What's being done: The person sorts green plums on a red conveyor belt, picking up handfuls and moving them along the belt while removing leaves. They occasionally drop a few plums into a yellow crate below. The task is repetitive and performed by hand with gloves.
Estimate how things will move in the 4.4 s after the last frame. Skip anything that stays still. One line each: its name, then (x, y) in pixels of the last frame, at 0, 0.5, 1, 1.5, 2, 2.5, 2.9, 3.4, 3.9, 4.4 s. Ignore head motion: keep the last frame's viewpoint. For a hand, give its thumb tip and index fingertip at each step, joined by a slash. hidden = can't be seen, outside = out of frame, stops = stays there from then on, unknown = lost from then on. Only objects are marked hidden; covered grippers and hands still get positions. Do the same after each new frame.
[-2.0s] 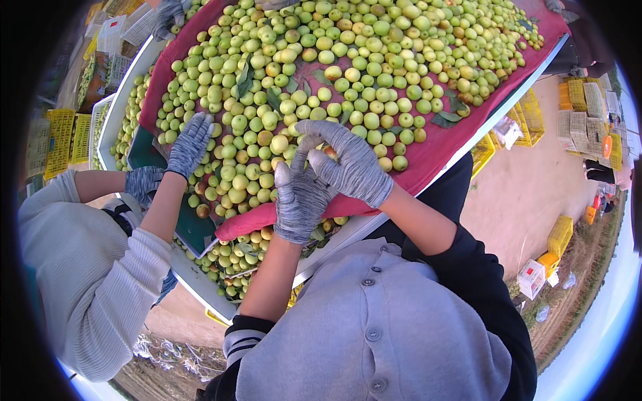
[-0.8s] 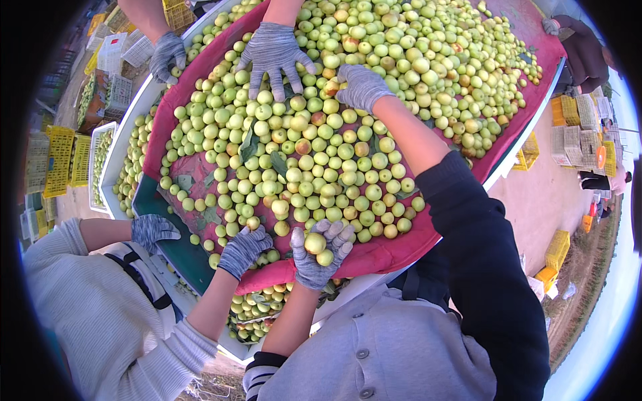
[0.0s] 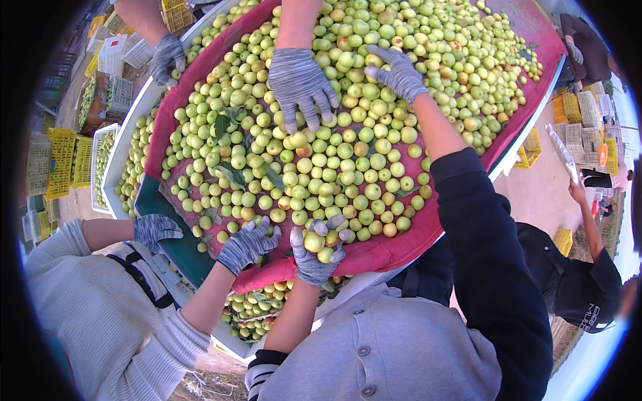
handful of green plums: (322, 244) (318, 244) (309, 239) (331, 243) (316, 257) (317, 254) (348, 239) (327, 263) (313, 272) (299, 259)
left hand: (288, 230)/(318, 230) (288, 227)/(315, 235) (286, 222)/(304, 231) (314, 222)/(340, 197) (293, 241)/(316, 228) (297, 236)/(319, 224) (327, 217)/(354, 207) (304, 242)/(329, 237) (287, 258)/(315, 245) (277, 247)/(293, 232)
right hand: (364, 68)/(369, 48) (361, 146)/(354, 129) (414, 82)/(415, 79) (371, 187)/(375, 170) (479, 121)/(480, 113) (442, 145)/(446, 131) (383, 220)/(378, 202) (441, 132)/(443, 113) (376, 165)/(372, 139) (396, 210)/(397, 167)

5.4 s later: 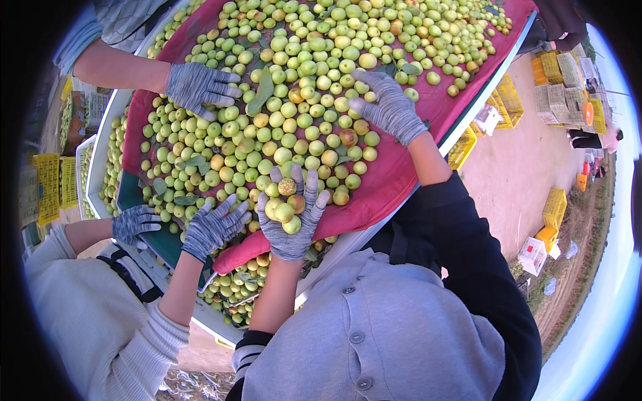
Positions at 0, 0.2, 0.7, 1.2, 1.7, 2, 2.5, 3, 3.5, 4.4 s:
handful of green plums: (285, 207) (271, 212) (279, 228) (298, 245) (305, 257) (309, 255) (293, 256) (283, 243) (274, 233) (269, 192)
left hand: (260, 195)/(274, 168) (247, 206)/(258, 178) (248, 219)/(260, 191) (286, 237)/(293, 209) (341, 252)/(324, 223) (341, 250)/(325, 221) (290, 243)/(292, 220) (254, 233)/(263, 208) (243, 227)/(254, 204) (248, 190)/(255, 160)
right hand: (353, 116)/(357, 84) (374, 119)/(382, 84) (292, 133)/(276, 104) (272, 109)/(269, 78) (370, 126)/(366, 95) (359, 186)/(352, 157) (332, 127)/(334, 92) (295, 74)/(292, 68) (249, 102)/(254, 89) (275, 173)/(269, 146)

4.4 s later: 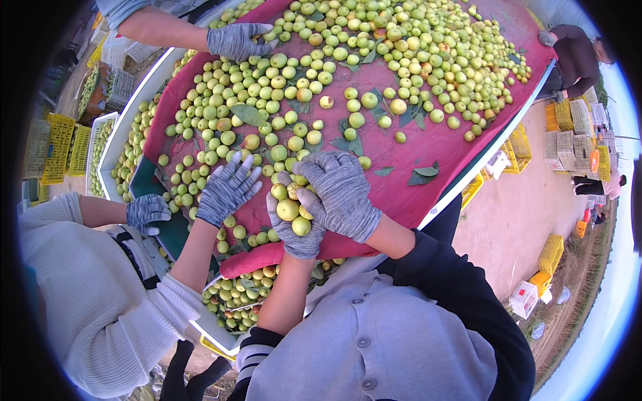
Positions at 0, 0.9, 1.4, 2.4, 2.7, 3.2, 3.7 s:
handful of green plums: (292, 207) (307, 250) (308, 247) (295, 247) (293, 247) (278, 260) (253, 286)
left hand: (272, 201)/(283, 175) (283, 241)/(309, 224) (279, 231)/(304, 218) (267, 244)/(288, 228) (314, 241)/(309, 220) (256, 257)/(269, 239) (274, 276)/(253, 263)
right hand: (303, 190)/(302, 165) (431, 62)/(440, 50) (435, 79)/(440, 67) (337, 76)/(348, 55) (299, 134)/(296, 112) (385, 142)/(376, 136) (350, 164)/(346, 157)

